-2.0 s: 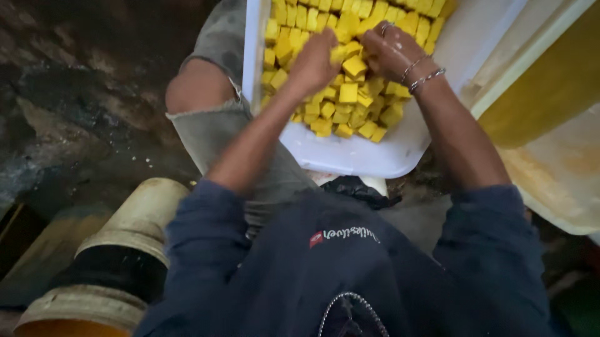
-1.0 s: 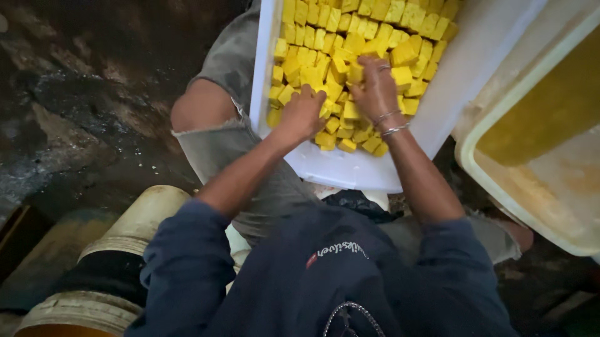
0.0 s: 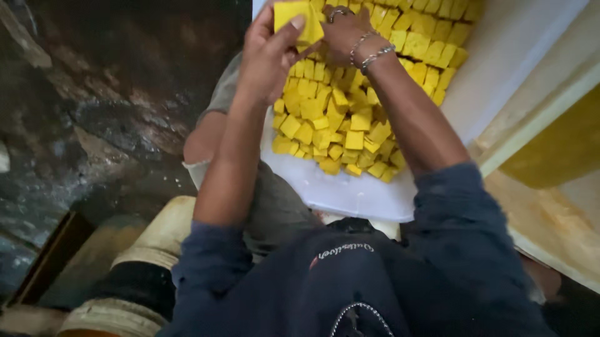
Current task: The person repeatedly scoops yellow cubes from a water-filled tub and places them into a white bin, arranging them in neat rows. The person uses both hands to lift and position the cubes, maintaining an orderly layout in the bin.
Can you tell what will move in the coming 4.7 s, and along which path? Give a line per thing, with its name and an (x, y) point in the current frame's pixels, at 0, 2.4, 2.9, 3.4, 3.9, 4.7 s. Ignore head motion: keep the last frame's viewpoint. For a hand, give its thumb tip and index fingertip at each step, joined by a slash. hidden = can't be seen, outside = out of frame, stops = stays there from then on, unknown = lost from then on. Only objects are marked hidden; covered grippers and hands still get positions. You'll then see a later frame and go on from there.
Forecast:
handful of yellow cubes: hidden (411, 90) (421, 91) (411, 104) (413, 103) (418, 97)
handful of yellow cubes: hidden hidden hidden (368, 114) (370, 141) (373, 136)
left hand: (297, 18)/outside (338, 47)/(336, 46) (343, 115)/(349, 106) (369, 126)/(370, 109) (367, 152)/(375, 130) (373, 148)/(380, 130)
right hand: (330, 46)/(325, 26) (401, 90)/(422, 76) (418, 96)/(432, 85) (410, 112)/(423, 107) (406, 110)/(421, 107) (411, 105)/(430, 97)

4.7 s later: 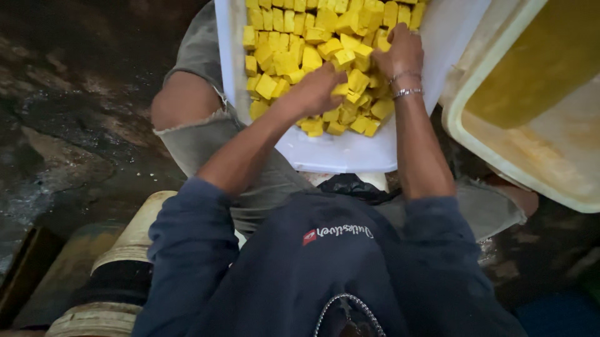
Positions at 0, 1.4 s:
handful of yellow cubes: (339, 89) outside
left hand: (341, 101)/(346, 81) (353, 2)/outside
right hand: (377, 52)/(394, 40) outside

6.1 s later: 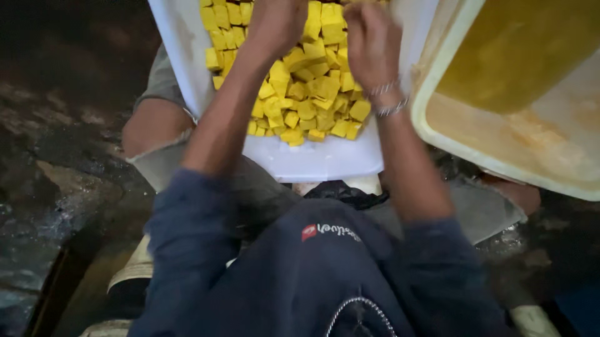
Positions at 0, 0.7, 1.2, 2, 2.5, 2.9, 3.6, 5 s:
handful of yellow cubes: hidden hidden hidden hidden (260, 85) (298, 82) (303, 33) hidden
left hand: (295, 22)/(297, 9) (309, 112)/(312, 103) (317, 126)/(314, 125) (296, 117)/(283, 99) (262, 90)/(256, 75) (283, 75)/(297, 73) (267, 99)/(269, 85) outside
right hand: (355, 35)/(352, 31) (349, 104)/(358, 100) (355, 131)/(363, 125) (331, 122)/(329, 112) (333, 113)/(332, 101) (295, 94)/(306, 73) (323, 46)/(299, 26) outside

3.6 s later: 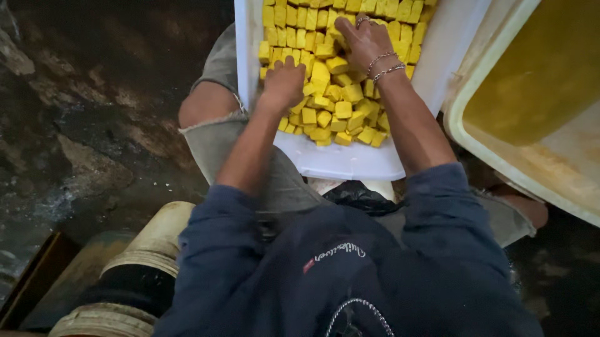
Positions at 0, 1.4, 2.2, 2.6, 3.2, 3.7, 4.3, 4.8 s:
left hand: (295, 90)/(298, 78) outside outside outside outside (358, 20)/outside outside (306, 44)/(307, 37)
right hand: (356, 47)/(338, 25) outside outside outside outside (451, 110)/(445, 107) outside (417, 96)/(413, 87)

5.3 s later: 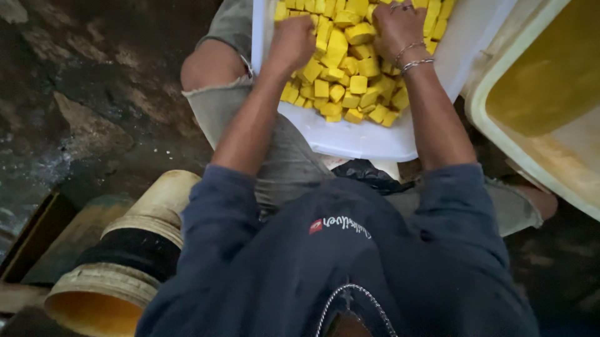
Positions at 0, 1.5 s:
left hand: (308, 37)/(310, 33) (344, 97)/(345, 78)
right hand: (381, 41)/(381, 26) (352, 69)/(365, 45)

